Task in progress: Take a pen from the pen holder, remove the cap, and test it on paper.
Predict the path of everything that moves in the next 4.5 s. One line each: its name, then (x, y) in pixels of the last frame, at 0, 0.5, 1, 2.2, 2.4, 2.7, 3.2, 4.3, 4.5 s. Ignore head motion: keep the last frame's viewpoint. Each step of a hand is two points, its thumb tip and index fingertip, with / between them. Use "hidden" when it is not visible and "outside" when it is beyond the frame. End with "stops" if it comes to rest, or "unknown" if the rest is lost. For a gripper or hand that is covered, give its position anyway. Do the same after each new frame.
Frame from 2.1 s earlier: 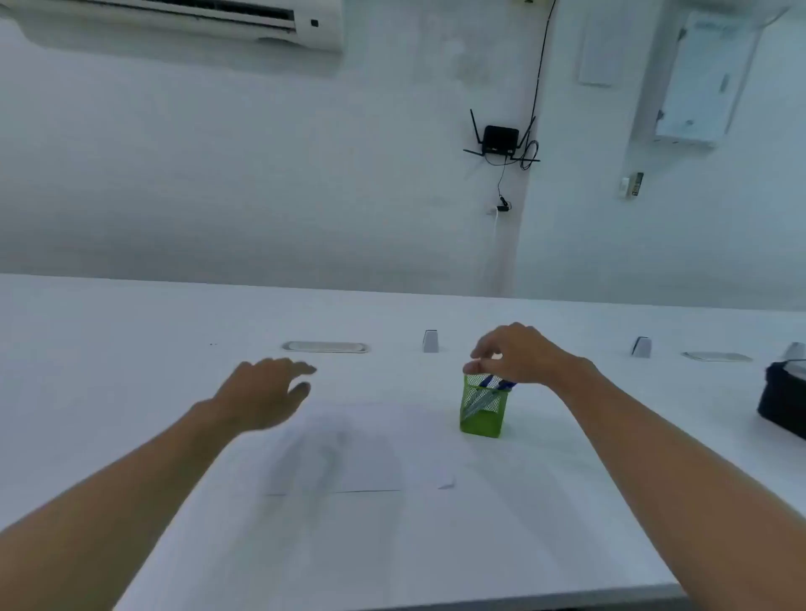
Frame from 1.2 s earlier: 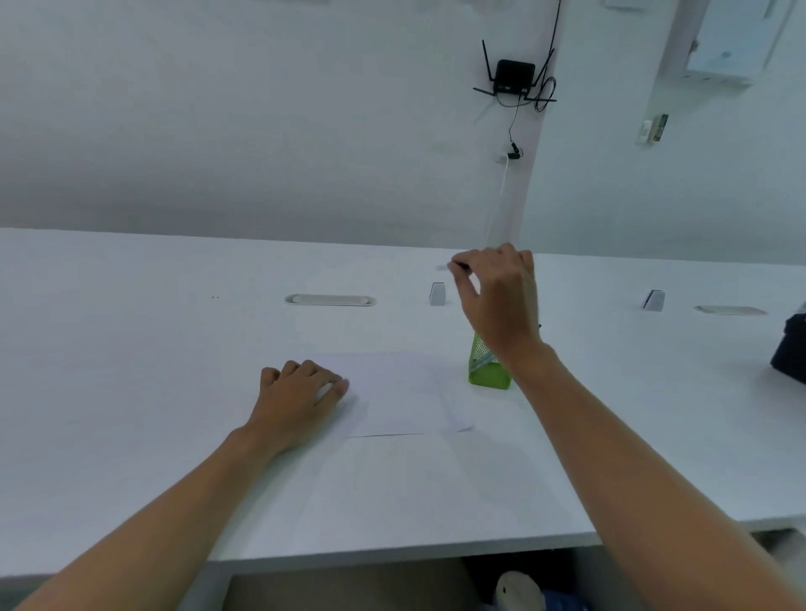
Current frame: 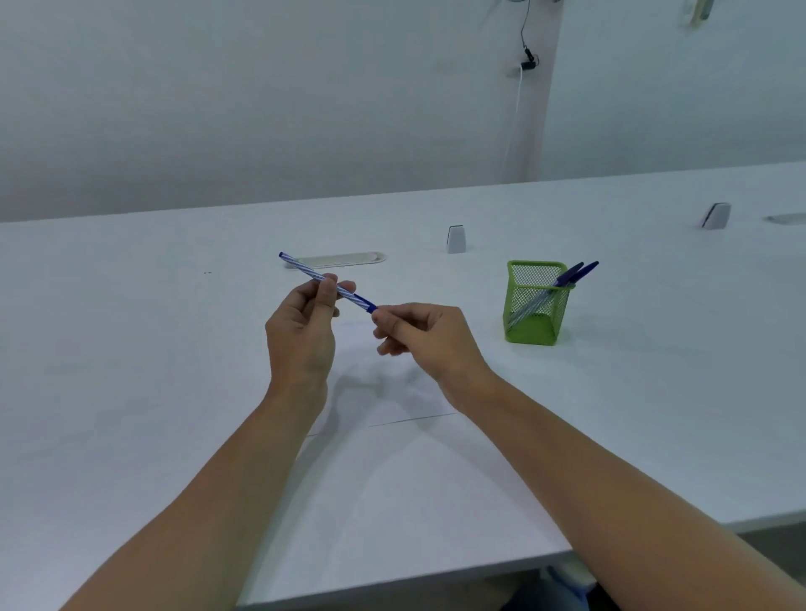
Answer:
blue striped pen: (330, 283) (273, 291) (347, 311) (449, 300) (481, 305) (486, 307) (459, 293) (461, 285) (462, 286)
blue pen cap: (374, 310) (407, 287) (410, 301) (499, 296) (528, 296) (529, 297) (494, 268) (492, 256) (492, 257)
left hand: (325, 281)/(339, 285) (269, 279)/(285, 283) (343, 307)/(350, 304) (338, 338)/(319, 297) (343, 363)/(351, 340) (328, 372)/(342, 354) (326, 373)/(347, 359) stops
right hand: (381, 319)/(377, 319) (419, 300)/(413, 292) (432, 309)/(415, 301) (426, 290)/(419, 301) (440, 308)/(441, 307) (434, 320)/(441, 320) (416, 309)/(429, 323) (423, 308)/(429, 320) (425, 308)/(431, 320)

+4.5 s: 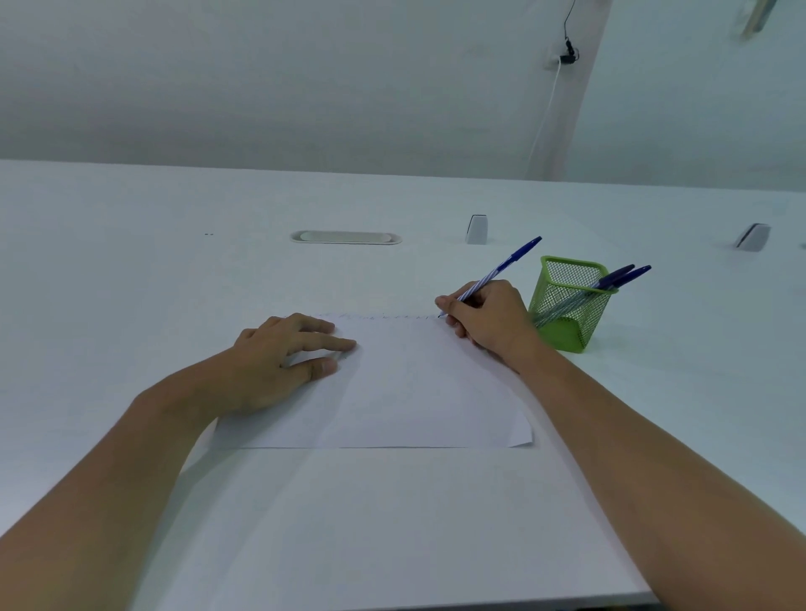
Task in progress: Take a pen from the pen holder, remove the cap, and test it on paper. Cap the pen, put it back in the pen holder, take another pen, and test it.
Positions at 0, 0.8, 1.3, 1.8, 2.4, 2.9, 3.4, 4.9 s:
blue striped pen: (487, 278) (380, 301) (380, 313) (428, 284) (419, 273) (395, 290) (400, 292) (574, 286)
blue pen cap: (525, 249) (331, 304) (341, 313) (320, 284) (342, 311) (344, 320) (354, 322) (541, 327)
left hand: (333, 358)/(357, 346) (340, 306)/(348, 293) (329, 307)/(336, 316) (300, 284)/(309, 318) (351, 323)/(332, 318) (360, 330)/(342, 323) (362, 332)/(345, 324) (373, 358)/(374, 343)
right hand: (443, 298)/(448, 312) (400, 303)/(399, 289) (400, 310)/(397, 307) (434, 287)/(435, 284) (424, 267)/(436, 262) (400, 283)/(414, 276) (395, 290)/(409, 288) (616, 243)/(609, 266)

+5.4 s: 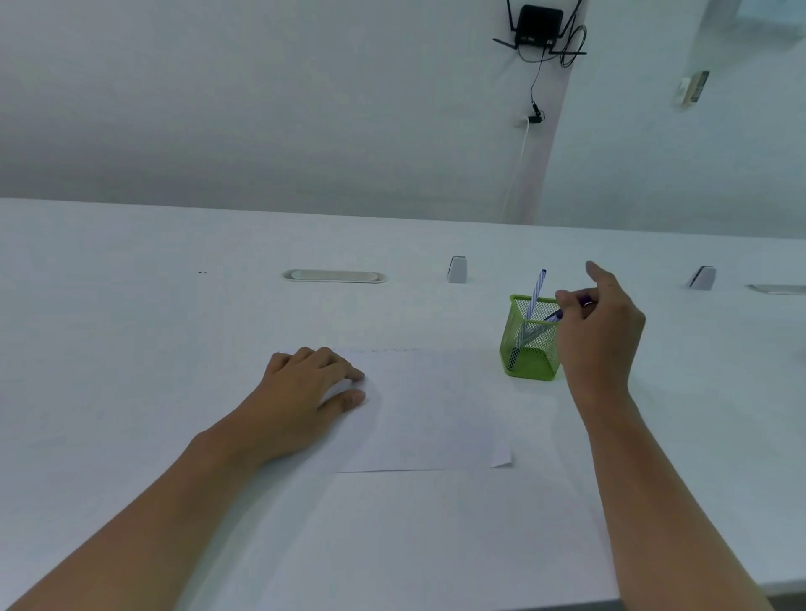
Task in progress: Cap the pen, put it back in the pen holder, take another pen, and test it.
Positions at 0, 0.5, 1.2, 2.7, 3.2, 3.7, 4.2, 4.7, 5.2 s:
blue striped pen: (554, 319) (567, 302) (345, 320) (360, 348) (396, 362) (484, 327) (473, 340) (474, 331) (472, 333)
blue pen cap: (582, 302) (505, 315) (386, 336) (394, 349) (447, 360) (521, 338) (516, 336) (513, 312) (512, 312)
left hand: (358, 385)/(363, 373) (358, 385)/(363, 376) (342, 323)/(361, 312) (343, 342)/(353, 341) (390, 367)/(382, 356) (405, 417)/(432, 386) (399, 433)/(414, 413) stops
right hand: (568, 295)/(592, 265) (573, 265)/(599, 250) (403, 339)/(398, 330) (396, 358)/(396, 342) (397, 340)/(379, 346) (481, 310)/(463, 306) (433, 349)/(434, 347) (434, 340)/(447, 354) (434, 344)/(449, 356)

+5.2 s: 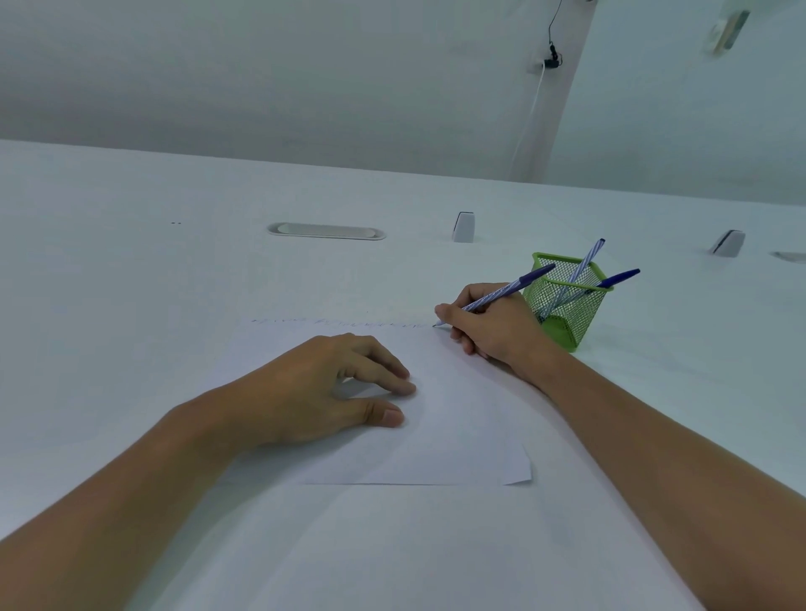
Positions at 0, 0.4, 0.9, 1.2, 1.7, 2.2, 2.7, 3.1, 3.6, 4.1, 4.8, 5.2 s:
blue striped pen: (492, 297) (500, 293) (496, 292) (496, 290) (398, 303) (388, 304) (412, 290) (431, 279) (436, 273) (435, 279) (427, 276) (604, 194)
blue pen cap: (536, 273) (541, 272) (535, 263) (532, 260) (340, 299) (349, 307) (370, 308) (326, 301) (349, 306) (359, 308) (370, 309) (533, 234)
left hand: (404, 415)/(417, 392) (404, 415)/(418, 392) (404, 415)/(418, 392) (406, 414)/(419, 389) (355, 294)/(349, 246) (339, 305)/(345, 309) (346, 300)/(355, 335) (318, 299)/(322, 302) (348, 310)/(342, 308) (356, 315)/(352, 313) (371, 314)/(364, 307) (400, 367)/(396, 325)
right hand: (440, 309)/(458, 324) (450, 299)/(464, 318) (445, 303)/(458, 323) (453, 302)/(464, 321) (414, 296)/(431, 302) (413, 299)/(412, 299) (450, 273)/(439, 279) (447, 281)/(443, 284) (424, 273)/(442, 265) (414, 279)/(436, 271) (426, 272)/(424, 273) (581, 196)/(582, 185)

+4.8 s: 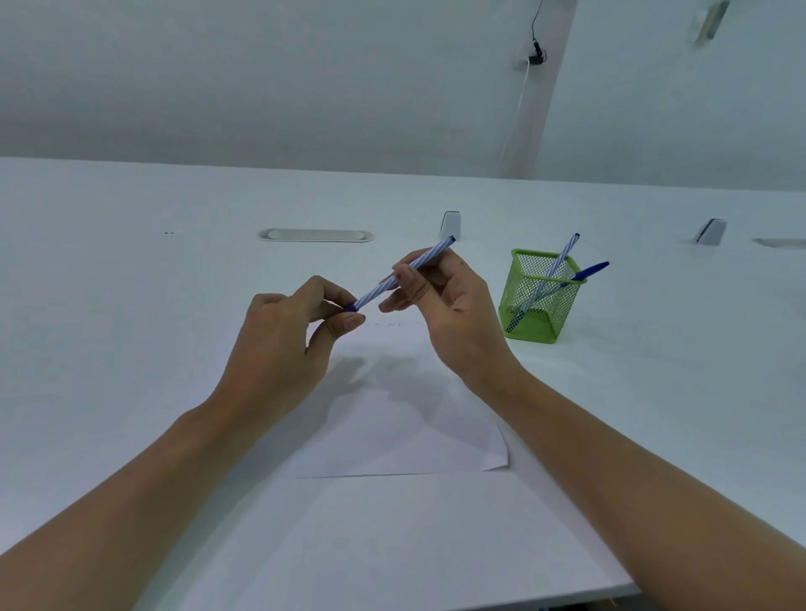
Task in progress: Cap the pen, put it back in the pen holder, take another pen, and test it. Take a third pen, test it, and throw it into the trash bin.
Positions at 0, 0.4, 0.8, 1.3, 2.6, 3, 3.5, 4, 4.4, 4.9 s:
blue striped pen: (398, 276) (536, 199) (566, 239) (525, 279) stops
blue striped pen: (563, 286) (563, 286) (563, 286) (563, 286) (347, 273) (331, 291) (309, 275) (337, 305) (334, 306) (338, 311)
blue pen cap: (349, 309) (488, 235) (543, 289) (537, 324) stops
blue pen cap: (591, 271) hidden hidden hidden (403, 280) (385, 312) (403, 286) (387, 302) (383, 301) (384, 309)
left hand: (353, 314)/(347, 307) (382, 363)/(378, 323) (387, 385)/(389, 369) (384, 383)/(387, 368) (334, 292)/(341, 269) (327, 289)/(333, 291) (298, 275)/(325, 276) (328, 297)/(337, 293) (329, 300)/(336, 295) (330, 304)/(337, 297)
right hand: (405, 272)/(402, 273) (544, 195)/(545, 185) (563, 223)/(565, 227) (602, 209)/(606, 232) (414, 288)/(412, 273) (389, 326)/(384, 313) (411, 299)/(410, 295) (399, 308)/(398, 292) (391, 314)/(393, 296) (390, 319)/(390, 307)

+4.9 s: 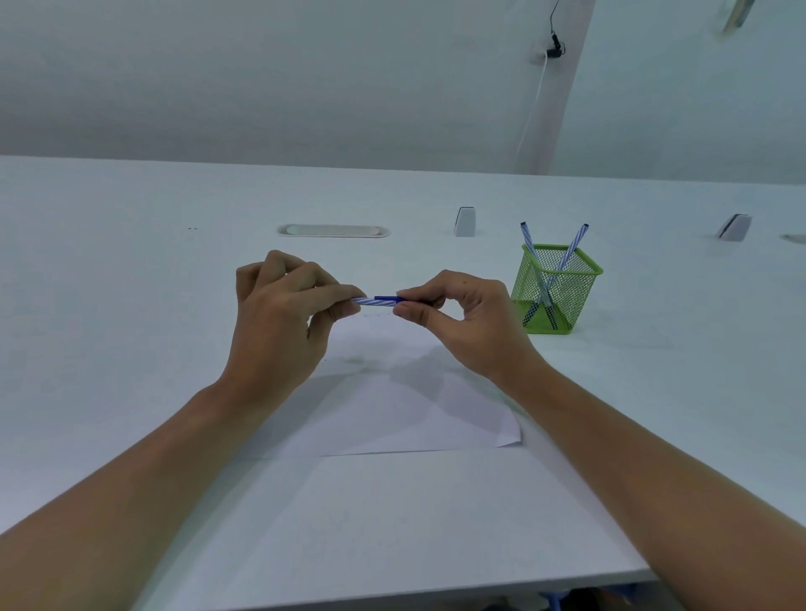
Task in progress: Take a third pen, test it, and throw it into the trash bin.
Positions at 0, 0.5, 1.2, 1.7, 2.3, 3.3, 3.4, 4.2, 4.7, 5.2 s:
blue striped pen: (355, 301) (398, 308) (492, 295) (510, 308) (508, 312) (509, 310) (515, 307) (525, 298) (521, 240) (419, 318)
blue pen cap: (399, 300) (446, 309) (539, 296) (561, 301) (558, 304) (558, 302) (560, 300) (574, 295) (545, 184) (374, 319)
left hand: (347, 296)/(354, 288) (379, 308)/(380, 296) (401, 378)/(417, 348) (395, 385)/(412, 361) (398, 386)/(412, 362) (396, 385)/(413, 363) (396, 386)/(413, 362) (397, 384)/(413, 362) (398, 382)/(409, 352) (369, 326)/(382, 311)
right hand: (405, 310)/(405, 299) (386, 312)/(395, 304) (466, 293)/(455, 295) (471, 312)/(467, 307) (469, 312)/(463, 311) (470, 311)/(465, 310) (477, 308)/(470, 307) (484, 297)/(475, 302) (494, 260)/(492, 294) (437, 320)/(429, 308)

